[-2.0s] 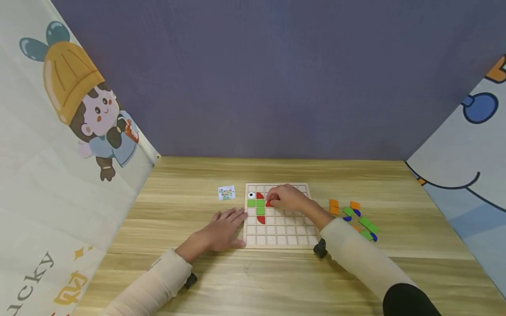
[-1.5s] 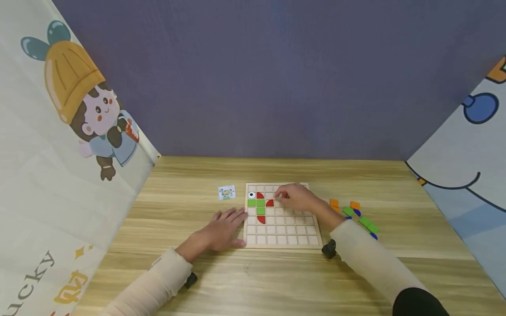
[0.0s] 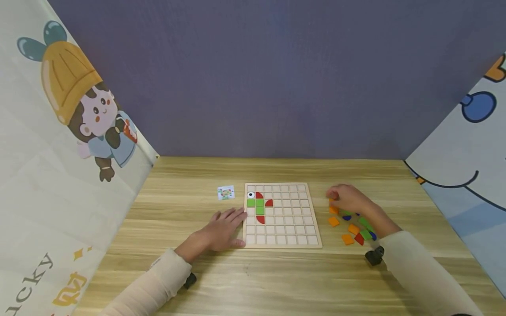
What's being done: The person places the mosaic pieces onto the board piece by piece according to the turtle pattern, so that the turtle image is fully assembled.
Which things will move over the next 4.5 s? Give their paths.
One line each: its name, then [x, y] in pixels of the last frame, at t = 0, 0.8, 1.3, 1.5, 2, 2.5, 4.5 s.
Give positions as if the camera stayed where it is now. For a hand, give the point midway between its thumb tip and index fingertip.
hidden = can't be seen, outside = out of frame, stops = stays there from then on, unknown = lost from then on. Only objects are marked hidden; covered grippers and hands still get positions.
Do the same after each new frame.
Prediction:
orange square tile: [331, 203] [333, 202] [330, 201] [327, 200] [312, 197] [299, 199] [270, 211]
right hand: [330, 201] [334, 203] [332, 201] [329, 199] [316, 197] [303, 199] [272, 210]

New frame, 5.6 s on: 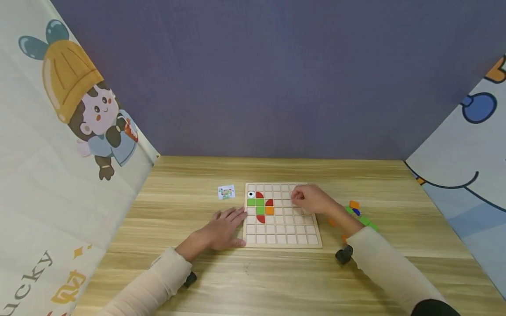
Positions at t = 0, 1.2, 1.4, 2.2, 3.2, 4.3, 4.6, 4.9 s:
orange square tile: [333, 212] [333, 212] [333, 212] [333, 211] [330, 208] [315, 201] [307, 203] [300, 206]
right hand: [295, 202] [329, 204] [332, 206] [335, 212] [337, 209] [320, 206] [314, 207] [306, 208]

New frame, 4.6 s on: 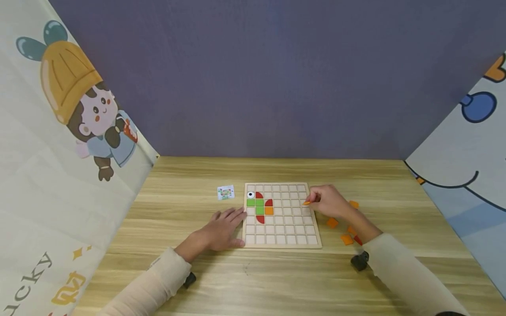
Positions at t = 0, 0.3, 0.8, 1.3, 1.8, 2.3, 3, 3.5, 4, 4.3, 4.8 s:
orange square tile: [307, 203] [300, 206] [291, 205] [281, 211] [273, 216] [270, 219] stops
right hand: [314, 207] [306, 208] [294, 206] [284, 212] [277, 216] [275, 219] [277, 216] [288, 210] [305, 206] [316, 204] [334, 209]

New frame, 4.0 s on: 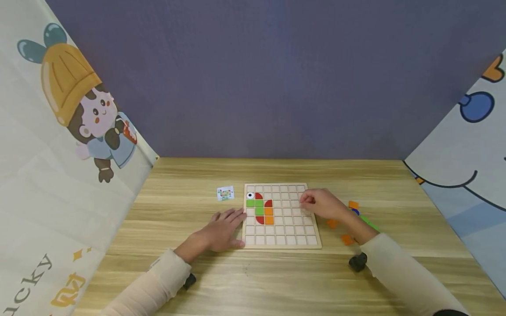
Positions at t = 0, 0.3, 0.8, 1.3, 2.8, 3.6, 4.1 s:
blue semicircle tile: [346, 219] [346, 219] [346, 219] [345, 218] [342, 212] [331, 209] [318, 207]
right hand: [304, 206] [316, 204] [333, 209] [345, 218] [345, 216] [334, 209] [323, 210]

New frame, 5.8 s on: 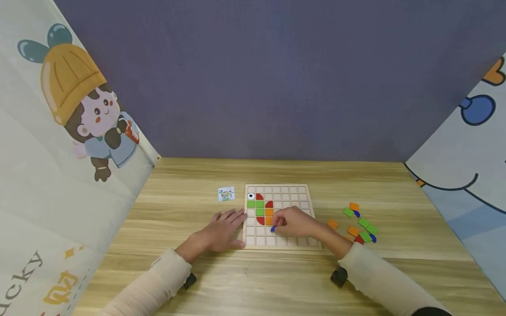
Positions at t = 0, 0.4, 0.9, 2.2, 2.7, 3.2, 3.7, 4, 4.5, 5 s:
right hand: [277, 232] [272, 235] [273, 235] [297, 216] [323, 207] [344, 207] [351, 214] stops

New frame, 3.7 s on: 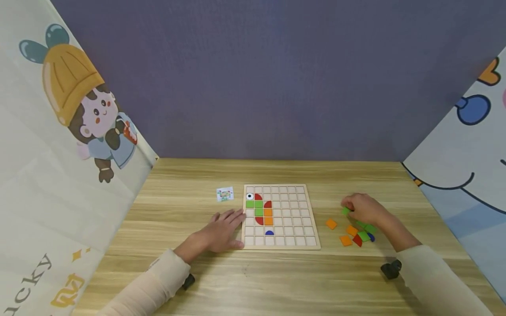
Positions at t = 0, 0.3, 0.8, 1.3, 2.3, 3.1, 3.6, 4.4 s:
green square tile: [346, 211] [346, 211] [346, 210] [345, 211] [323, 204] [298, 202] [286, 202] [276, 204]
right hand: [350, 213] [350, 213] [350, 214] [349, 212] [329, 202] [302, 201] [290, 201] [280, 203]

